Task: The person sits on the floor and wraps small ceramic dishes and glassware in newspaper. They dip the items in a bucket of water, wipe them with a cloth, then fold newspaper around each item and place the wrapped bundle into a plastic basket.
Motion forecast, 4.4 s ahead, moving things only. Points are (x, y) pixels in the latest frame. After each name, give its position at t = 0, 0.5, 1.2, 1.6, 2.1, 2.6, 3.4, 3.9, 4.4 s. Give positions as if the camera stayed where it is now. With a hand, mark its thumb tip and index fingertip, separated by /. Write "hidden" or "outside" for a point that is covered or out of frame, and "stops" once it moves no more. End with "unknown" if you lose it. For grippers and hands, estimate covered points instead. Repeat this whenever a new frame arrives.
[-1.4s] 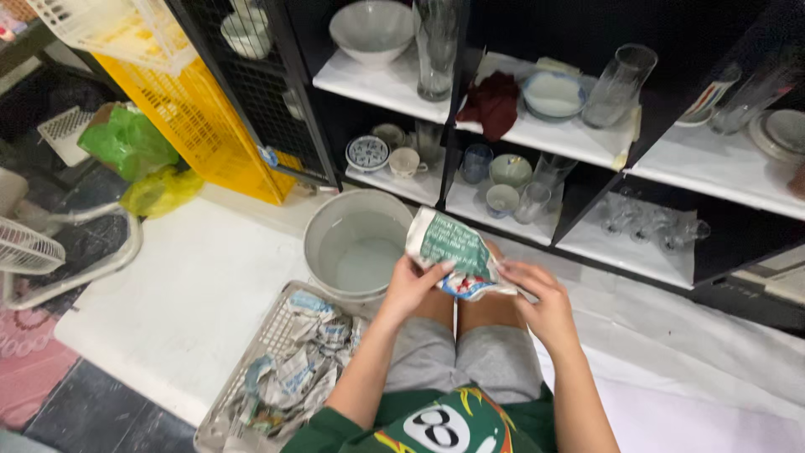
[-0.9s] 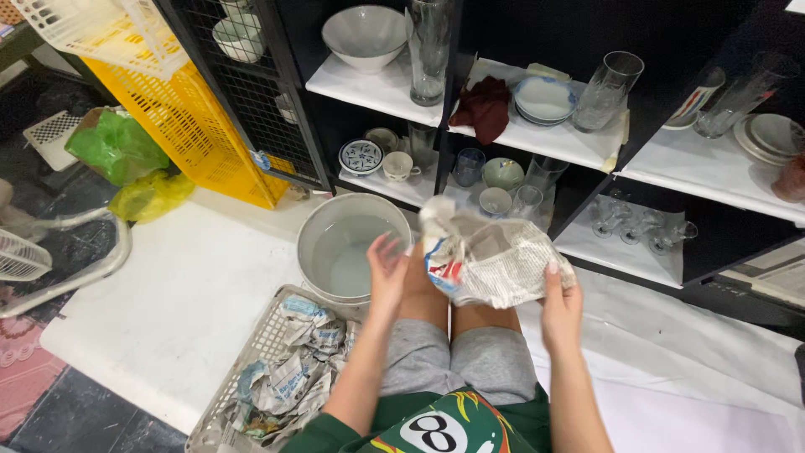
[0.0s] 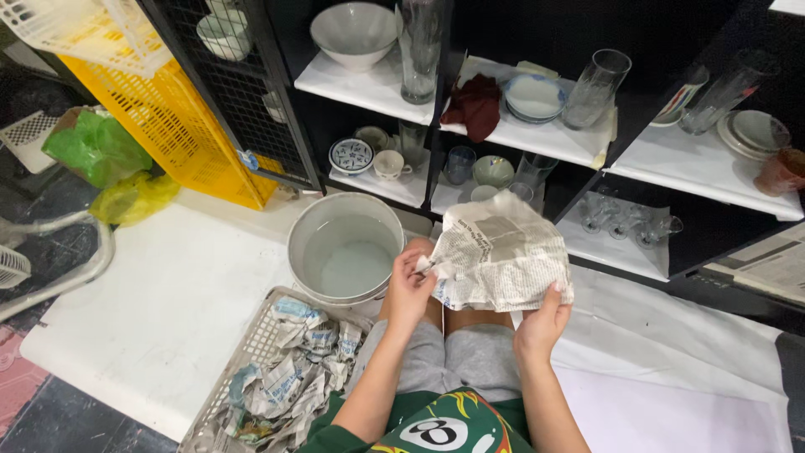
newspaper sheet: (499, 255) (514, 263) (499, 266) (467, 237) (422, 210) (445, 237) (437, 275) (443, 279) (452, 274)
left hand: (435, 273)/(419, 251) (409, 264)/(401, 244) (408, 265)/(396, 243) (414, 264)/(416, 244) (384, 253)/(414, 242) (400, 265)/(395, 269) (472, 310)/(472, 268) (472, 290)/(457, 255) (478, 313)/(469, 263)
right hand: (559, 286)/(554, 273) (587, 282)/(583, 276) (568, 282)/(570, 278) (511, 274)/(548, 240) (470, 252)/(455, 255) (498, 270)/(496, 272) (506, 276)/(525, 265) (508, 281)/(509, 273) (504, 283)/(529, 279)

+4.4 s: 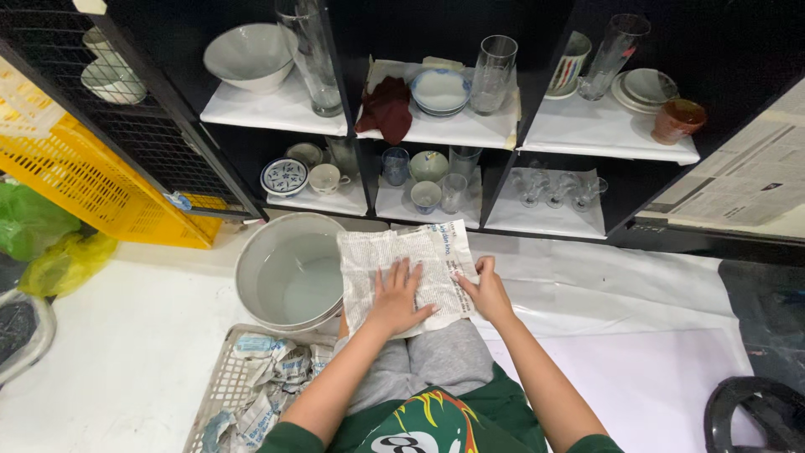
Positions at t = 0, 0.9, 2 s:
small blue-rimmed white dish: (440, 89) (440, 89) (417, 91)
left hand: (436, 310)/(419, 263) (445, 301)/(452, 267) (435, 307)/(431, 281)
right hand: (457, 275)/(479, 266) (474, 177)/(471, 178) (437, 124)/(424, 138)

